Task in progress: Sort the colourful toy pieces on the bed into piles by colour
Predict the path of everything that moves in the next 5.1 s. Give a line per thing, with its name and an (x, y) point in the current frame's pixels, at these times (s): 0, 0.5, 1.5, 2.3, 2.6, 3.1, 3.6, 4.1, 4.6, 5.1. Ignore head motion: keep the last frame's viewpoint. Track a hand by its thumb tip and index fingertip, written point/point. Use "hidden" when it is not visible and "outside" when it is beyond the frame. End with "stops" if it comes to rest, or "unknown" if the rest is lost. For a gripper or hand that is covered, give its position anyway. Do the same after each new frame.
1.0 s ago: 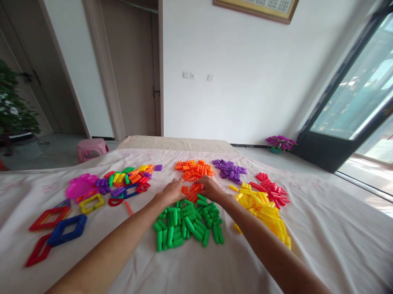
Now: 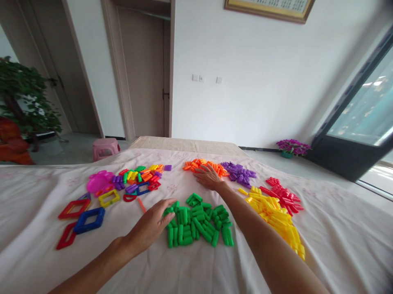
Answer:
pile of green blocks: (198, 221) (209, 225) (216, 220) (216, 220) (216, 220) (216, 216) (216, 212) stops
pile of yellow blocks: (274, 217) (274, 217) (274, 217) (274, 217) (274, 217) (274, 217) (280, 221) (283, 218) (275, 215) (275, 215)
left hand: (174, 214)/(178, 201) (201, 245)/(196, 198) (148, 209)/(152, 193) (131, 229)/(142, 217) (132, 229)/(141, 220) (131, 230)/(139, 221) (132, 231)/(140, 222) (131, 230)/(140, 221) (130, 233)/(140, 222) (127, 235)/(139, 224)
right hand: (197, 180)/(193, 174) (202, 206)/(197, 199) (191, 175)/(189, 170) (200, 174)/(199, 165) (214, 186)/(211, 177) (203, 217)/(199, 202) (242, 218)/(236, 206) (243, 204)/(238, 199) (226, 201)/(222, 193) (230, 203)/(224, 196)

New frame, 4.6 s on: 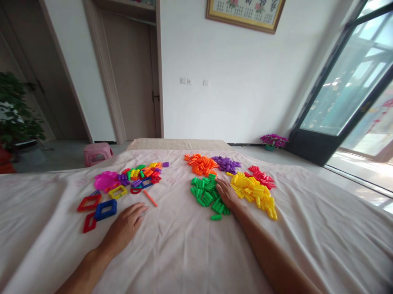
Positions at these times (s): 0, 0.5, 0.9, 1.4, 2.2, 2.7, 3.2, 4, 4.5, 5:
pile of green blocks: (208, 194) (208, 194) (208, 194) (204, 192) (183, 185) stops
purple block: hidden hidden hidden hidden (159, 170) (200, 160) hidden hidden hidden hidden
purple block: (165, 164) (165, 164) (165, 164) (165, 164) (165, 164) (165, 164) (165, 164) (166, 170) (198, 162) hidden
left hand: (142, 215)/(148, 208) (140, 217)/(148, 209) (140, 218)/(148, 210) (138, 216)/(148, 210) (93, 195)/(97, 193) unknown
right hand: (217, 185)/(213, 180) (219, 186)/(215, 182) (220, 186)/(216, 181) (194, 187)/(189, 182) (160, 170)/(161, 172) (201, 162)/(202, 166) (202, 162)/(201, 160) (168, 171)/(168, 169) (200, 164)/(199, 163) (203, 162)/(201, 158)

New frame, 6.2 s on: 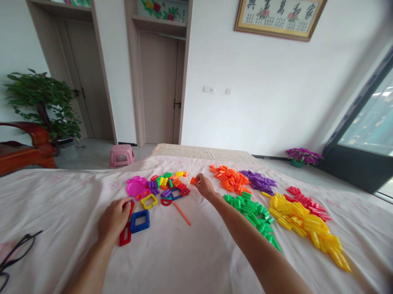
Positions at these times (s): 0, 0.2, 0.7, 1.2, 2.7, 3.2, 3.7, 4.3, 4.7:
orange block: (193, 180) (212, 175) hidden hidden hidden hidden hidden hidden hidden
pink crab-shaped plate: (137, 186) (137, 186) (137, 186) (137, 186) (134, 187) hidden hidden (130, 201) (140, 174)
left hand: (127, 202)/(130, 199) (127, 202)/(130, 199) (131, 202)/(133, 198) (134, 202)/(136, 199) (127, 193)/(124, 191) unknown
right hand: (196, 183)/(196, 179) (213, 178)/(213, 172) (211, 179)/(207, 173) (174, 188)/(175, 180) (196, 211)/(192, 203) stops

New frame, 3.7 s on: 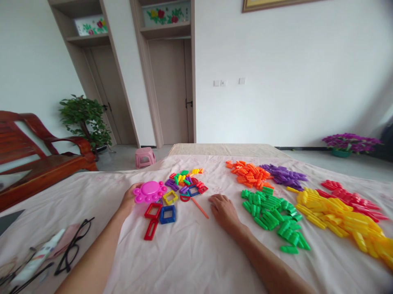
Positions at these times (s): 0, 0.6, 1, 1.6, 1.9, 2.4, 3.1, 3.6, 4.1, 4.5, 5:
pink crab-shaped plate: hidden (154, 197) (160, 173) (177, 171) (185, 176) (187, 165) (204, 184) (172, 170) (186, 189) (171, 179) (145, 193)
bunch of mixed-colour toy pieces: (186, 182) (186, 182) (186, 182) (188, 183) (190, 186) (192, 191) (196, 195) (190, 203) (191, 208) (191, 213) (191, 213)
orange block: hidden hidden hidden hidden hidden (206, 180) (210, 189) (216, 202) (216, 202) (216, 202) (220, 205)
right hand: (213, 206)/(208, 201) (213, 206)/(208, 202) (213, 206)/(208, 201) (213, 205)/(208, 202) (214, 205)/(208, 202) (221, 202)/(214, 200) (227, 197)/(221, 194) (227, 196)/(221, 193) (226, 197)/(220, 194) (223, 200)/(216, 195) (216, 206)/(214, 204)

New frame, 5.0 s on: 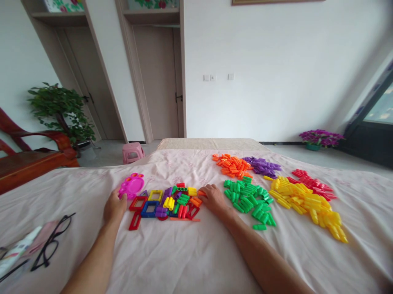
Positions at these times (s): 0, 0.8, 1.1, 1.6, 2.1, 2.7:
orange block: (201, 193) (225, 170) hidden hidden hidden hidden
right hand: (201, 195)/(199, 193) (223, 174)/(225, 169) (201, 190)/(201, 190) (202, 199)/(201, 198) (226, 169)/(226, 166) (194, 195)/(191, 187)

